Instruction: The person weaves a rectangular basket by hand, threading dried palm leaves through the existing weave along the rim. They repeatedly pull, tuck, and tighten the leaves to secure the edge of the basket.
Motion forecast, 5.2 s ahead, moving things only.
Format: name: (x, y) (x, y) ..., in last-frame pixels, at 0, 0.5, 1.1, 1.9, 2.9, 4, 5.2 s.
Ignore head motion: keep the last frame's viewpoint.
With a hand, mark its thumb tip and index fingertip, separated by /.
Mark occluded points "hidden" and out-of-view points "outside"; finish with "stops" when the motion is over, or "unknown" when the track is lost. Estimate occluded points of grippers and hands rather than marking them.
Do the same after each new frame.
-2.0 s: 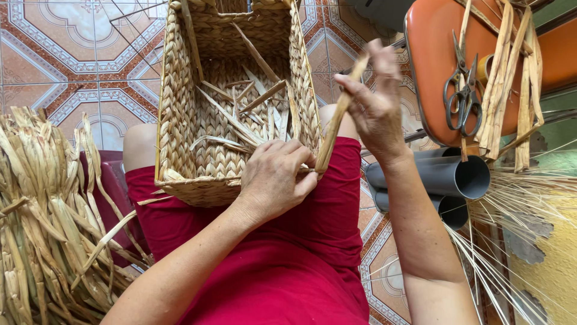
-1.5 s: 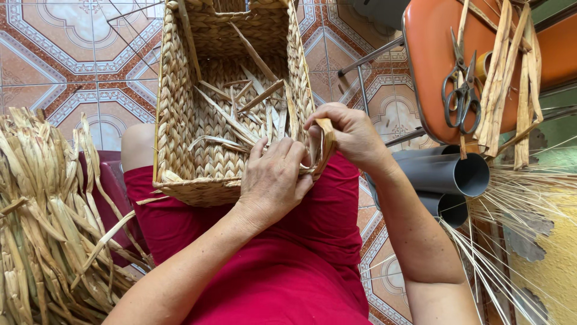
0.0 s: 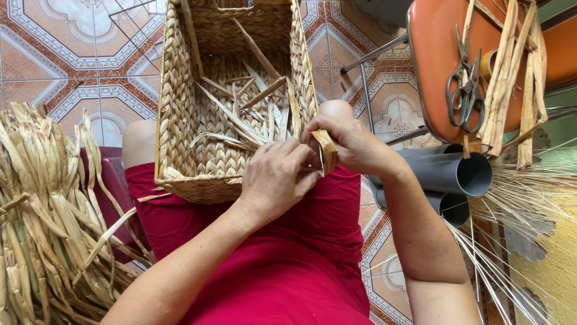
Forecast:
short dried leaf strip: (325, 147) (331, 147) (320, 143) (338, 203) (348, 123) (322, 103) (315, 102)
left hand: (315, 177)/(307, 161) (319, 173)/(312, 164) (314, 155)/(303, 163) (316, 154)/(306, 158) (293, 185)/(285, 172) (295, 168)/(293, 165) (207, 197)/(194, 161)
right hand: (311, 148)/(306, 137) (316, 157)/(304, 145) (321, 178)/(329, 171) (325, 198)/(323, 193) (357, 103)/(339, 113) (323, 97)/(307, 104) (319, 95)/(304, 104)

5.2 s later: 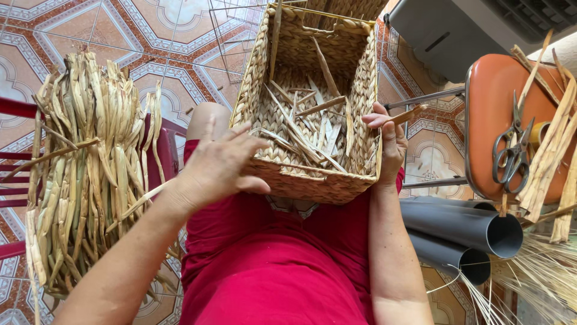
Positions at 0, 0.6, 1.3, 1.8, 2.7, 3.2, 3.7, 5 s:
rectangular woven basket: (308, 107) (304, 103) (278, 128) (313, 119) (316, 114) (314, 112) (313, 111) (317, 106)
short dried leaf strip: (383, 126) (382, 131) (306, 103) (261, 105) (272, 137) (273, 134) (265, 136) (248, 115)
left hand: (263, 183)/(263, 148) (376, 187)/(359, 183) (241, 151)/(231, 146) (235, 117)/(231, 115) (249, 137)/(248, 126) (261, 125)/(259, 121) (260, 177)/(262, 180) (245, 137)/(244, 123)
right hand: (390, 121)/(371, 125) (385, 114)/(371, 117) (381, 20)/(382, 17) (422, 141)/(412, 160) (302, 148)/(305, 134) (300, 140)/(291, 129) (305, 140)/(298, 131) (269, 102)/(262, 102)

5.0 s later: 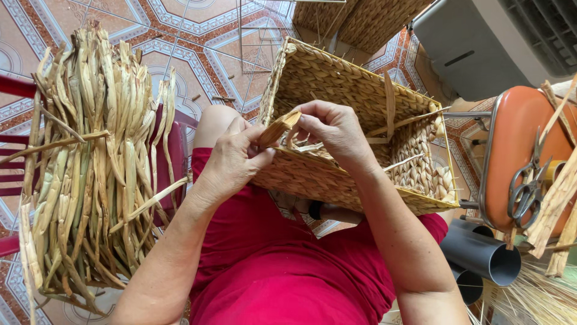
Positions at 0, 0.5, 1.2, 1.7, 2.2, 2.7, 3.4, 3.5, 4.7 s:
short dried leaf strip: (278, 128) (272, 126) (274, 128) (271, 133) (269, 132) (275, 139) (277, 192) (281, 196) (283, 130)
left hand: (271, 152)/(272, 136) (269, 152)/(259, 126) (270, 151)/(259, 126) (274, 159)/(254, 147) (252, 151)/(246, 133) (261, 141)/(259, 137) (269, 150)/(276, 138) (273, 157)/(282, 146) (272, 151)/(268, 140)
right hand: (302, 118)/(293, 116) (286, 118)/(287, 112) (281, 121)/(283, 117) (277, 128)/(280, 124) (300, 134)/(300, 126) (260, 173)/(256, 172) (278, 230)/(282, 232) (283, 223)/(284, 224) (291, 117)/(286, 111)

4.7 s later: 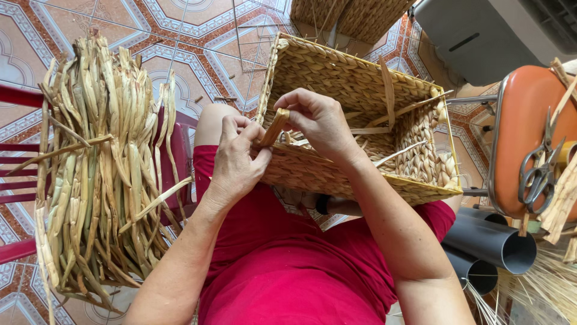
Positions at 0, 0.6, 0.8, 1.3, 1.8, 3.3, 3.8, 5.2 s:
short dried leaf strip: (276, 126) (273, 131) (275, 140) (275, 129) (274, 162) (287, 126) (280, 130) (282, 134)
left hand: (267, 148)/(262, 137) (271, 147)/(261, 125) (267, 157)/(267, 128) (272, 129)/(262, 133) (270, 133)/(266, 126) (281, 142)/(279, 139) (274, 145)/(274, 138) (276, 141)/(272, 140)
right hand: (283, 113)/(278, 107) (274, 119)/(273, 120) (274, 133)/(277, 135) (271, 159)/(270, 146) (279, 200)/(282, 198) (320, 107)/(321, 96) (290, 121)/(284, 112) (294, 140)/(289, 125)

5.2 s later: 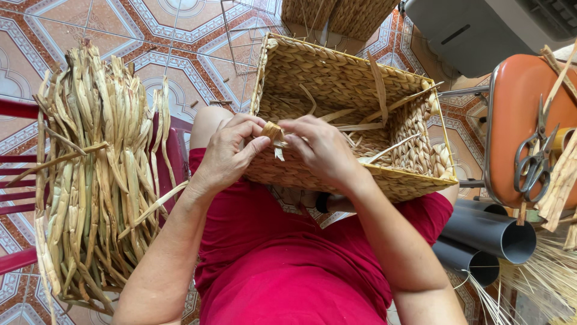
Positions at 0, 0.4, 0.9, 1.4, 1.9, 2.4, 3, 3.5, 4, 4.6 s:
short dried leaf strip: (273, 135) (273, 146) (284, 167) (286, 136) (283, 134) (280, 134) (278, 140) (280, 142) (290, 156) (285, 151)
left hand: (268, 142)/(264, 141) (268, 139)/(264, 138) (269, 151)/(270, 134) (276, 152)/(277, 142) (279, 148)/(278, 140) (279, 152)/(273, 138) (275, 153)/(272, 138) (272, 138)/(271, 137) (277, 143)/(278, 136) (281, 153)/(283, 147)
right hand: (285, 139)/(280, 125) (272, 170)/(276, 166) (295, 185)/(296, 184) (302, 123)/(304, 121) (295, 125)/(284, 114) (291, 130)/(285, 119) (290, 140)/(292, 133) (294, 159)/(292, 147) (299, 173)/(302, 173) (293, 161)/(295, 162)

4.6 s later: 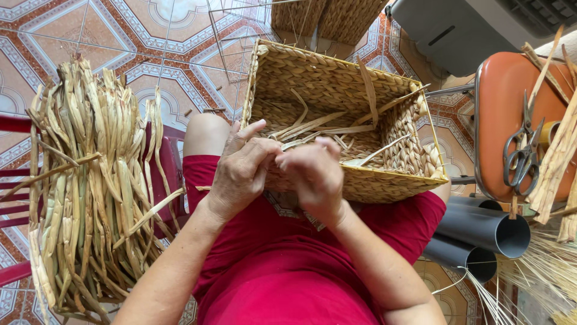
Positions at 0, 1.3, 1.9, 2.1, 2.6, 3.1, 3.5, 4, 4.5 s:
long dried leaf strip: (369, 92) (369, 92) (369, 92) (369, 92) (369, 92) (369, 92) (369, 92) (369, 92) (369, 80)
left hand: (274, 156)/(275, 149) (272, 157)/(264, 138) (276, 152)/(269, 137) (276, 151)/(269, 138) (277, 145)/(272, 144) (277, 145)/(273, 147) (277, 150)/(276, 141) (269, 154)/(282, 147) (283, 150)/(278, 150)
right hand: (286, 163)/(288, 164) (281, 139)/(281, 136) (281, 145)/(280, 138) (282, 146)/(280, 142) (293, 147)/(300, 140) (279, 158)/(284, 154) (286, 166)/(289, 156) (288, 167)/(288, 166) (357, 90)/(351, 87)

